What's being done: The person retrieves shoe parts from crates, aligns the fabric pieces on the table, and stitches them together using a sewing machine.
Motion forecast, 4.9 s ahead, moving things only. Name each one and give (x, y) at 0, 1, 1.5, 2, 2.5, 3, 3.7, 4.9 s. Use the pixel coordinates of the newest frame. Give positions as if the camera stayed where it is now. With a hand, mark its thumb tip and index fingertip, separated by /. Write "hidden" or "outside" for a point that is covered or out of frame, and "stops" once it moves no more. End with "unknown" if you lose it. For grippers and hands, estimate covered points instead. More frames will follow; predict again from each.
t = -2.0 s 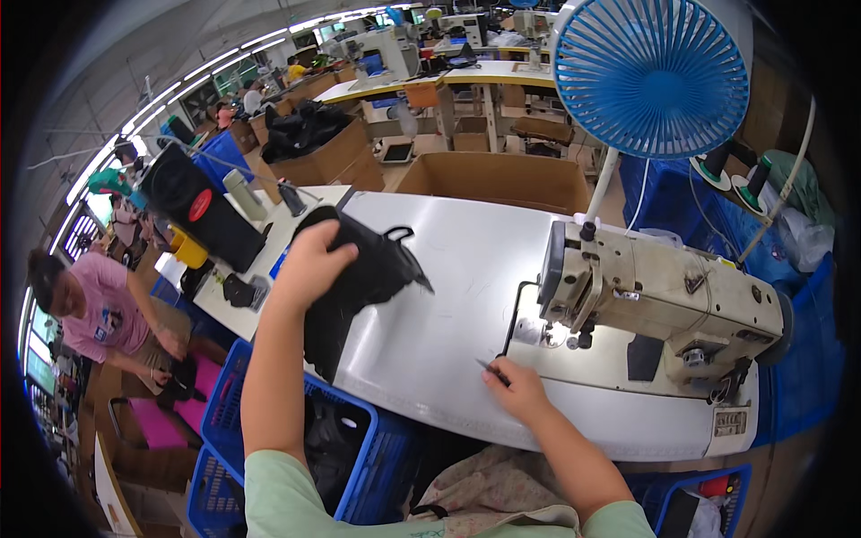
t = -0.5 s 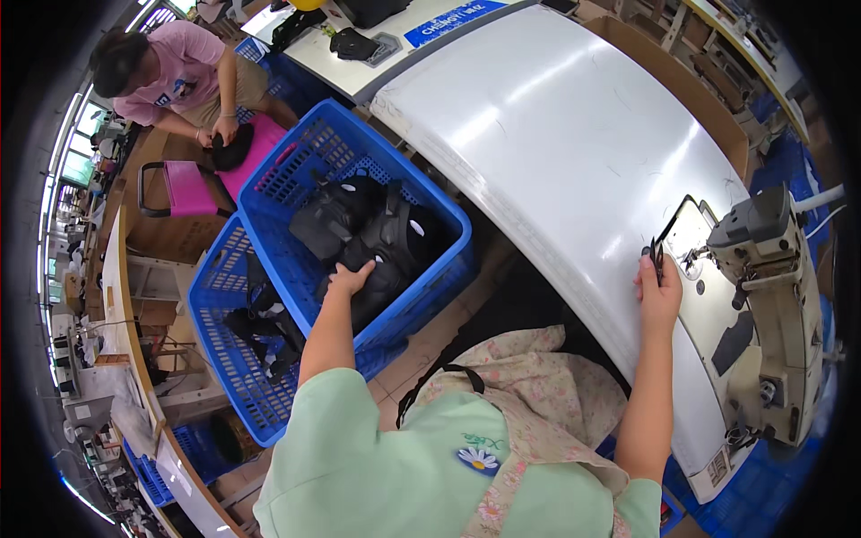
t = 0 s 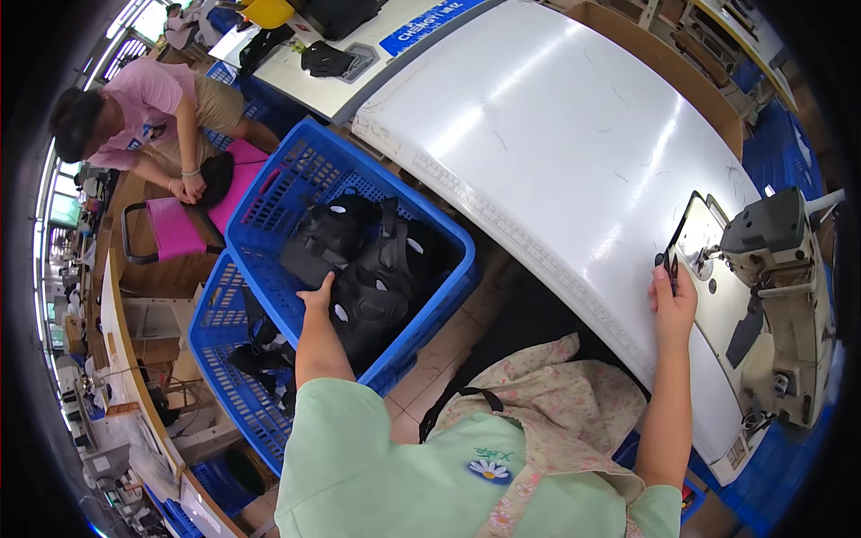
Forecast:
black thread snips: (671, 268) (662, 263) (639, 259) (639, 266) (643, 263) (667, 266) (685, 267) (675, 271)
bunch of black shoe uppers: (366, 299) (367, 291) (304, 257) (676, 54) (696, 125) (703, 61) hidden hidden
left hand: (332, 273)/(298, 295) (356, 287)/(347, 278) (229, 274)/(221, 214) (688, 26)/outside (668, 94)/(653, 84) (663, 94)/(652, 89) (357, 266)/(348, 262) (356, 275)/(345, 250)
right hand: (658, 267)/(656, 273) (651, 261)/(649, 270) (629, 261)/(631, 263) (631, 266)/(629, 266) (635, 263)/(635, 265) (653, 267)/(649, 273) (672, 271)/(666, 276) (660, 266)/(657, 273)

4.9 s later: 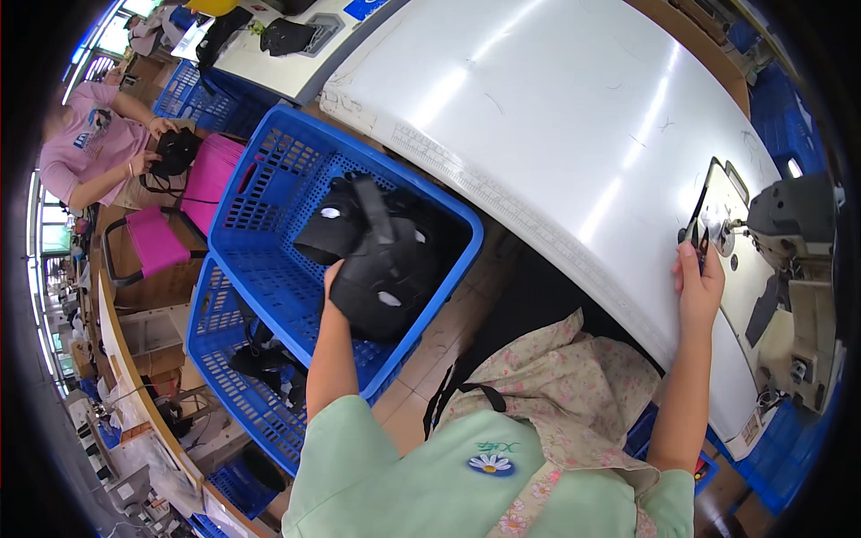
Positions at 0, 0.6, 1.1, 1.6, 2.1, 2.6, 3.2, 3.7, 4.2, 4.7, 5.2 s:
black thread snips: (700, 247) (693, 245) (682, 247) (681, 252) (680, 251) (694, 246) (685, 247) (681, 245) (678, 249) (703, 227) (707, 219)
bunch of black shoe uppers: (381, 269) (260, 207) (255, 66) outside hidden hidden hidden hidden hidden hidden hidden
black shoe upper: hidden (371, 252) (371, 252) (371, 252) (371, 252) (351, 238) (358, 244) (303, 151) hidden hidden hidden
black shoe upper: (266, 363) (266, 363) (266, 363) (266, 363) (266, 363) (266, 363) (266, 363) (266, 363) (266, 363) (266, 363) (277, 339)
left hand: (349, 261)/(335, 236) (242, 281)/(240, 262) (203, 247)/(205, 230) unknown
right hand: (683, 241)/(680, 249) (671, 237)/(668, 244) (659, 240)/(657, 240) (658, 246)/(654, 244) (659, 247)/(659, 249) (678, 242)/(676, 257) (670, 244)/(670, 257) (659, 238)/(659, 239) (651, 247)/(650, 247) (692, 216)/(685, 220) (703, 213)/(695, 218)

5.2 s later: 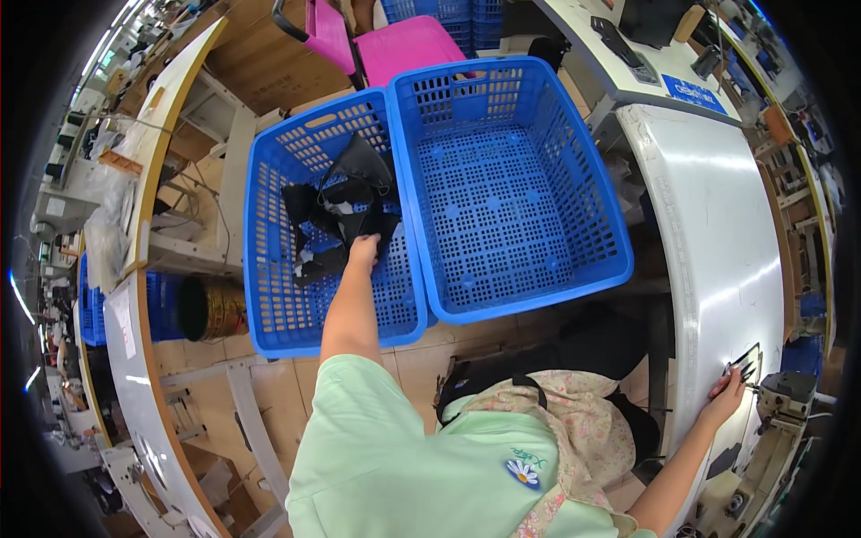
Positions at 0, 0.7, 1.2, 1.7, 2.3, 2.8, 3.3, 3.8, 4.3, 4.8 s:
black thread snips: (743, 370) (738, 370) (732, 370) outside stops
black shoe upper: (344, 208) (355, 206) (438, 129) (682, 307) (703, 334) (688, 351) (695, 415) (711, 444) (700, 506) (687, 452)
left hand: (379, 235)/(375, 235) (339, 184)/(344, 178) (360, 37)/(374, 21) (774, 213)/(783, 219) (816, 322)/(811, 313) (822, 346)/(820, 335) unknown
right hand: (738, 369)/(730, 370) (734, 371)/(727, 373) (717, 375)/(725, 364) outside/(668, 537) outside outside outside/(657, 537) (659, 533)/(674, 521) outside/(717, 517) outside/(674, 518)

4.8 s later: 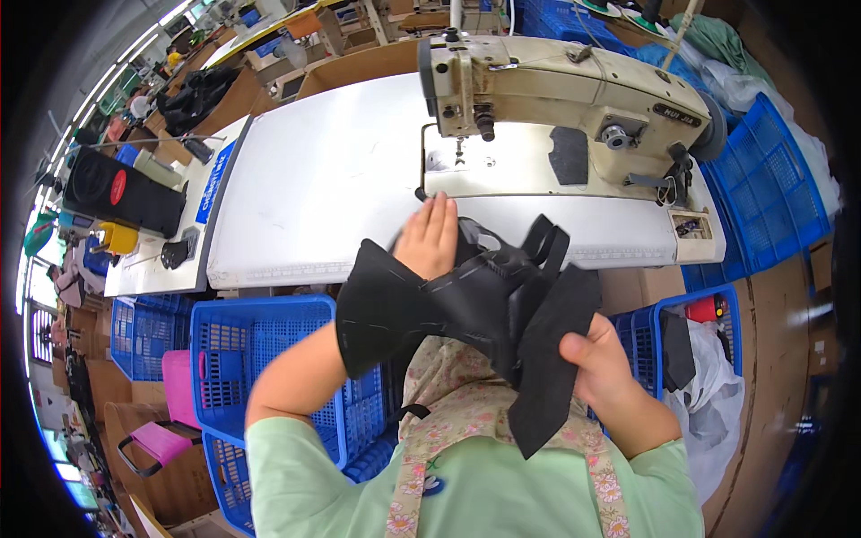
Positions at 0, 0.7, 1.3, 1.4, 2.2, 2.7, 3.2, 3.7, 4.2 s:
black shoe upper: (451, 303) (422, 261) (435, 256) (441, 266) (454, 279) (446, 282) (445, 281) (449, 280) (456, 261)
dark gray fabric strip: (552, 356) (524, 260) (517, 164) (514, 168) (513, 178) (513, 176) (509, 173) (509, 170) (509, 154)
left hand: (456, 246)/(438, 197) (429, 230)/(448, 212) (436, 240)/(455, 212) (430, 240)/(455, 213) (436, 234)/(454, 210) (426, 233)/(447, 210) (423, 235)/(448, 208) (428, 231)/(449, 208) (437, 213)/(448, 199)
right hand: (567, 340)/(541, 320) (505, 236)/(506, 229) (456, 212)/(460, 218) (466, 247)/(468, 240) (456, 224)/(482, 197) (488, 216)/(476, 206) (483, 220)/(469, 211) (480, 217)/(468, 210) (485, 202)/(469, 197)

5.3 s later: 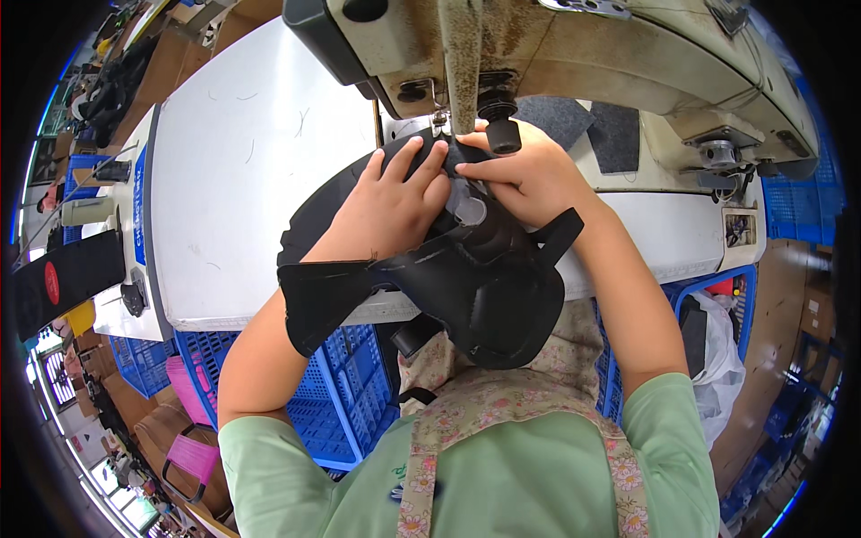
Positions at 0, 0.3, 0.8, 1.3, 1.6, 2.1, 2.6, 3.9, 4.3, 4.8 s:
black shoe upper: (457, 280) (457, 274) (457, 274) (455, 269) (455, 269) (453, 264) (452, 261) (453, 217) (448, 215) (448, 208)
dark gray fabric strip: (535, 125) (540, 125) (539, 124) (540, 121) (540, 121) (541, 120) (537, 117) (534, 103) stops
right hand: (490, 179)/(468, 170) (492, 181)/(468, 170) (490, 183)/(468, 171) (489, 182)/(465, 172) (491, 179)/(467, 170) (493, 179)/(467, 169) (450, 184)/(459, 189) (457, 150)/(487, 158) (453, 152)/(470, 147) (453, 153)/(466, 146)

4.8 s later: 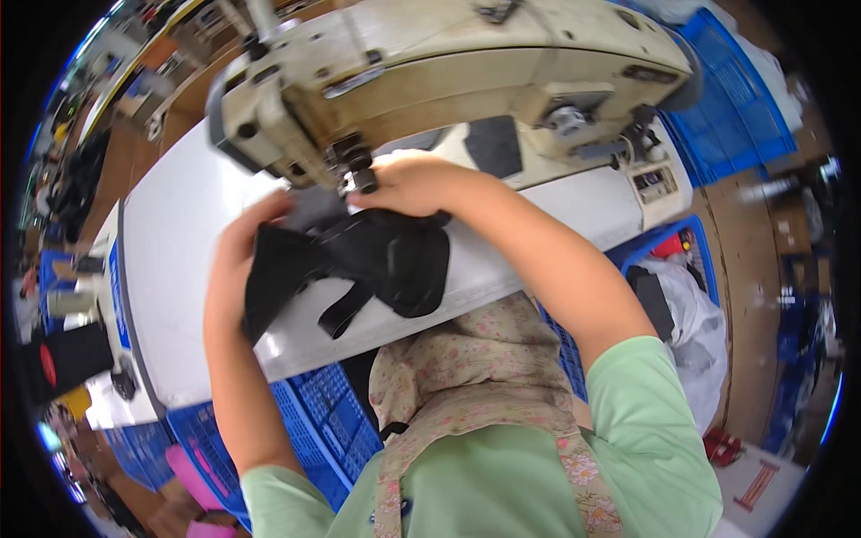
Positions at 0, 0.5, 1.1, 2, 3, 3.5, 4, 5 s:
black shoe upper: (363, 256) (324, 247) (320, 250) (310, 257) (326, 257) (326, 245) (322, 244) (290, 254)
dark gray fabric strip: (410, 143) (421, 150) (418, 246) (416, 247) (428, 242) (426, 233) stops
left hand: (288, 237)/(293, 201) (231, 227)/(249, 213) (339, 258)/(323, 250) (335, 256)/(326, 233) (368, 265)/(347, 226) (363, 252)/(341, 213) (342, 262)/(270, 235) (387, 292)/(353, 231)
right hand: (354, 208)/(368, 199) (322, 206)/(353, 211) (371, 195)/(340, 214) (371, 222)/(373, 209) (388, 224)/(369, 194) (390, 210)/(362, 181) (383, 213)/(368, 184) (380, 214)/(362, 186)

